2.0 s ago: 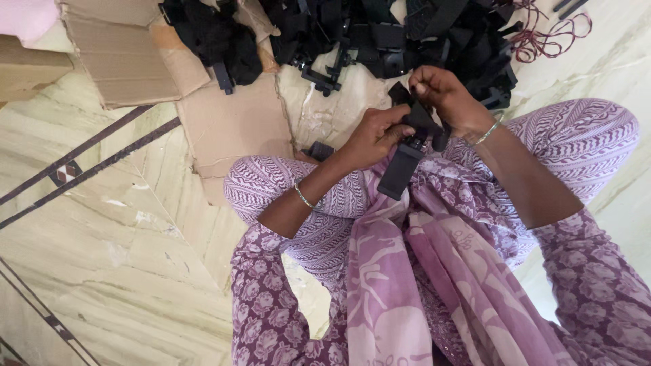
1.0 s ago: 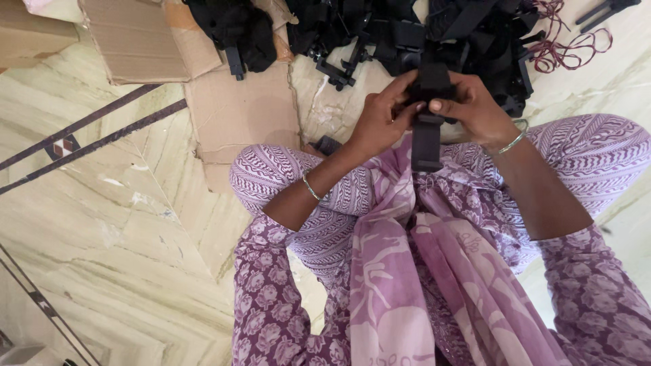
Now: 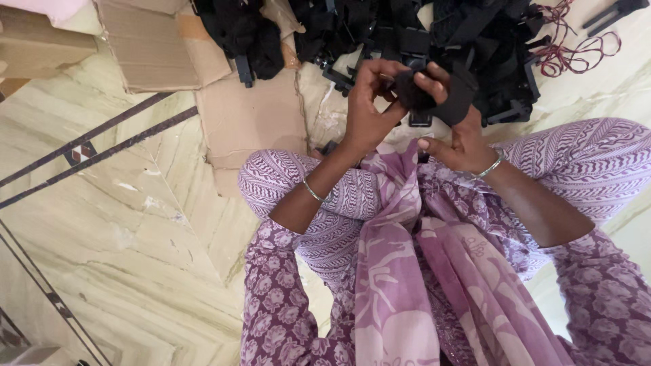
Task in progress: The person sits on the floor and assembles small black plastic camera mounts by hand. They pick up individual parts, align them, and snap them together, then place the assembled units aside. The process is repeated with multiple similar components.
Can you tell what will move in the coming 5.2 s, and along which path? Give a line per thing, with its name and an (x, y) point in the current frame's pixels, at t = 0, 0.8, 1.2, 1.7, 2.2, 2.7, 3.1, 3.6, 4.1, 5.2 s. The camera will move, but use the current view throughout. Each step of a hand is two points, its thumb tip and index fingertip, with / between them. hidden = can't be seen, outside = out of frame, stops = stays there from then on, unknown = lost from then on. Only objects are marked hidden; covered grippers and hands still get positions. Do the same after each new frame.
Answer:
black head strap with phone clamp: (427, 91) (419, 98) (419, 108) (416, 109) (426, 111) (423, 110) (422, 112) (423, 112) (420, 105) (404, 108)
left hand: (411, 100)/(398, 71) (400, 89)/(398, 76) (403, 98)/(404, 89) (399, 96)/(407, 81) (413, 96)/(410, 83) (412, 98)/(410, 85) (414, 101)/(414, 86) (412, 102)/(414, 85) (408, 103)/(403, 90) (408, 93)/(395, 83)
right hand: (417, 140)/(431, 79) (449, 95)/(443, 82) (428, 105)/(426, 87) (430, 99)/(446, 89) (431, 101)/(437, 94) (425, 112)/(432, 100) (425, 112)/(435, 99) (429, 108)/(433, 97) (414, 114)/(420, 97) (421, 103)/(420, 94)

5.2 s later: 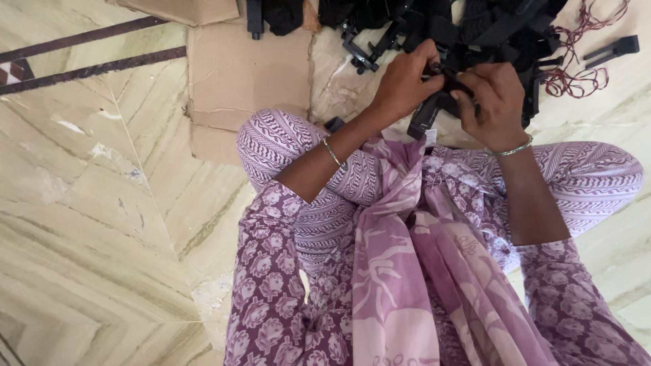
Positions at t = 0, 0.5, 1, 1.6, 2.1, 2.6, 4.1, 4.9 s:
black head strap with phone clamp: (437, 91) (438, 106) (440, 106) (446, 115) (460, 92) (457, 89) (460, 60) (460, 50)
left hand: (443, 77)/(432, 63) (435, 98)/(428, 81) (441, 101)/(436, 80) (441, 112)/(439, 97) (415, 35)/(458, 43) (445, 93)/(450, 74) (476, 66)/(464, 24) (487, 79)/(487, 32)
right hand: (459, 89)/(464, 79) (455, 99)/(466, 91) (463, 83)/(470, 88) (492, 72)/(492, 84) (519, 58)/(522, 72) (473, 81)/(487, 63) (478, 61)/(476, 40) (486, 55)/(486, 46)

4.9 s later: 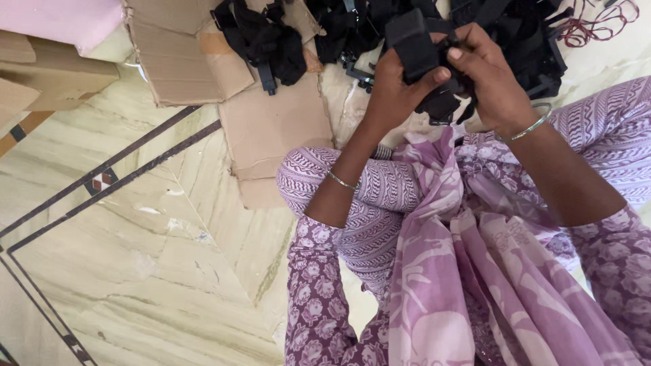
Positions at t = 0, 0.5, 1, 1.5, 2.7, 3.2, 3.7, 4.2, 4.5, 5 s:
black head strap with phone clamp: (427, 59) (407, 57) (376, 66) (359, 46) (366, 58) (361, 57) (377, 57) (380, 61) (378, 56) (382, 55)
square black plastic mounting plate: (440, 117) (440, 117) (440, 117) (453, 110) (455, 78) (488, 29) (487, 25) (508, 25) (468, 48) (478, 46)
left hand: (455, 77)/(444, 38) (426, 71)/(420, 34) (399, 53)/(390, 42) (351, 41)/(353, 23) (340, 39)/(355, 23) (331, 37)/(352, 24) (355, 43)/(370, 30) (350, 41)/(365, 30) (348, 38)/(369, 27) (332, 43)/(380, 26)
right hand: (455, 55)/(452, 47) (452, 70)/(456, 42) (452, 65)/(451, 61) (442, 109)/(434, 97) (440, 95)/(437, 73) (454, 54)/(450, 44) (452, 47)/(452, 36) (476, 37)/(472, 26) (443, 63)/(442, 52) (446, 62)/(442, 54)

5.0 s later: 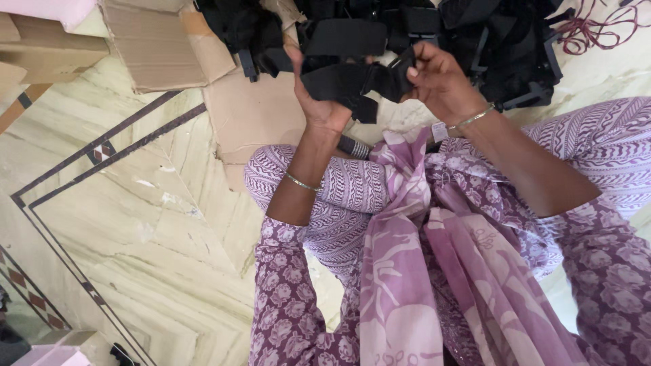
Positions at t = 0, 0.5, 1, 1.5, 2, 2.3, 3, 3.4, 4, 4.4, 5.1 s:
black head strap with phone clamp: (341, 63) (341, 72) (375, 86) (376, 71) (371, 63) (370, 68) (370, 68) (362, 67) (354, 76) (310, 62) (296, 63)
square black plastic mounting plate: (400, 73) (423, 50) (437, 38) (439, 35) (435, 54) (424, 61) (429, 59) (430, 49) (429, 41) (410, 104) hidden
left hand: (289, 50)/(338, 34) (305, 51)/(345, 47) (357, 68)/(397, 83) (356, 63)/(387, 51) (336, 57)/(375, 33) (344, 55)/(377, 35) (343, 54)/(379, 39) (340, 55)/(383, 45) (335, 62)/(376, 50) (273, 58)/(311, 28) (251, 64)/(282, 26)
right hand: (409, 70)/(407, 60) (432, 44)/(433, 40) (446, 30)/(442, 31) (437, 45)/(441, 31) (443, 43)/(426, 38) (436, 46)/(427, 49) (429, 57)/(415, 53) (442, 43)/(433, 48) (452, 38)/(441, 44) (409, 86)/(415, 91) (428, 98)/(424, 80)

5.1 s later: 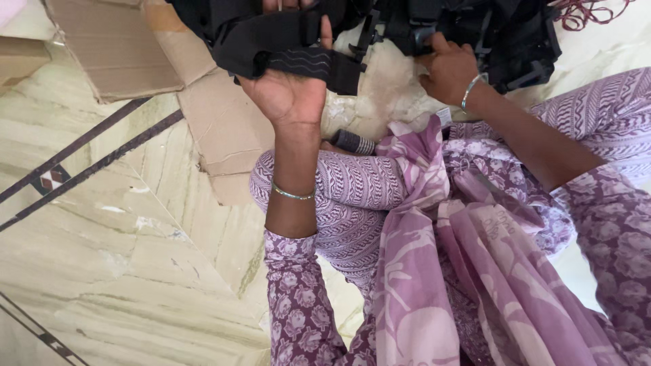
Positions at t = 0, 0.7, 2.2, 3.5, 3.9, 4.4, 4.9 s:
black head strap with phone clamp: (285, 46) (293, 48) (311, 52) (276, 42) (406, 48) (360, 21) (435, 72)
left hand: (231, 49)/(266, 1) (243, 46)/(273, 7) (268, 45)/(311, 12) (215, 34)/outside (360, 12)/(430, 7) (372, 2)/(370, 6) (440, 85)/(434, 38)
right hand: (424, 79)/(420, 59) (455, 40)/(446, 21) (468, 32)/outside (436, 81)/(416, 62) (470, 56)/(452, 15) (448, 73)/(450, 28) (423, 93)/(425, 53)

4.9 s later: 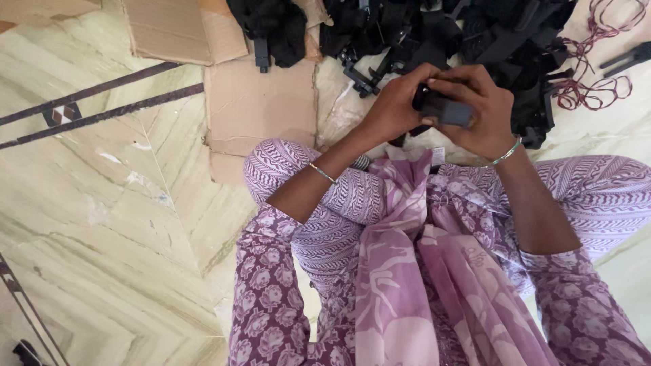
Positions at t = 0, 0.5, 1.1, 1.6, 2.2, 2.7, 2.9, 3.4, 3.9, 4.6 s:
black head strap with phone clamp: (437, 104) (458, 90) (412, 108) (416, 70) (387, 67) (400, 64) (421, 65) (421, 68) stops
square black plastic mounting plate: hidden hidden hidden hidden (393, 141) (410, 130) (451, 87) (466, 74) (466, 77) (490, 66)
left hand: (438, 116)/(441, 75) (423, 90)/(473, 108) (377, 34)/(392, 25) (419, 65)/(431, 64) (385, 55)/(405, 66) (407, 57)/(393, 50) (428, 70)/(405, 52) (415, 60)/(408, 49) (428, 66)/(427, 59) (408, 62)/(410, 45)
right hand: (424, 119)/(434, 84) (461, 104)/(464, 71) (434, 137)/(425, 124) (500, 67)/(491, 53) (406, 135)/(402, 115) (407, 134)/(408, 125) (442, 93)/(451, 84) (470, 68)/(477, 64) (476, 80)/(484, 73) (486, 72)/(503, 52)

